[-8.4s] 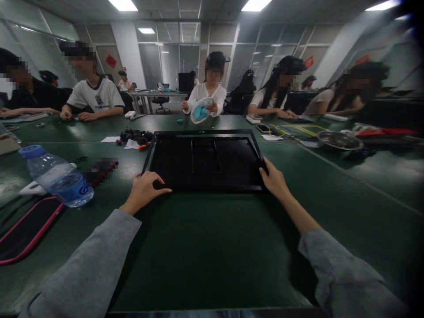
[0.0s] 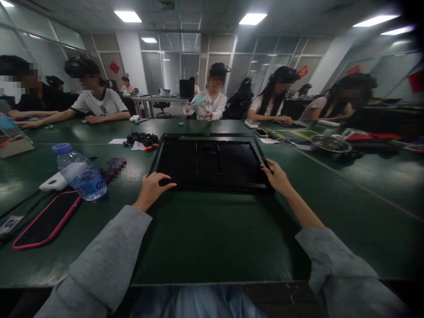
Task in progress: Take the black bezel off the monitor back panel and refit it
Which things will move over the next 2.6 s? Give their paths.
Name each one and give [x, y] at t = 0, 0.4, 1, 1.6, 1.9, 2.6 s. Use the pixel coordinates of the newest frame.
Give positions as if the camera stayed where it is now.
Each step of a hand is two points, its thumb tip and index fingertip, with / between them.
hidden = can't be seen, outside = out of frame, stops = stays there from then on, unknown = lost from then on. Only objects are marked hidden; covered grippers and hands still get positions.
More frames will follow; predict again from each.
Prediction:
left hand: [174, 184]/[170, 179] [178, 188]/[174, 184] [160, 172]/[159, 169] [160, 171]/[155, 170] stops

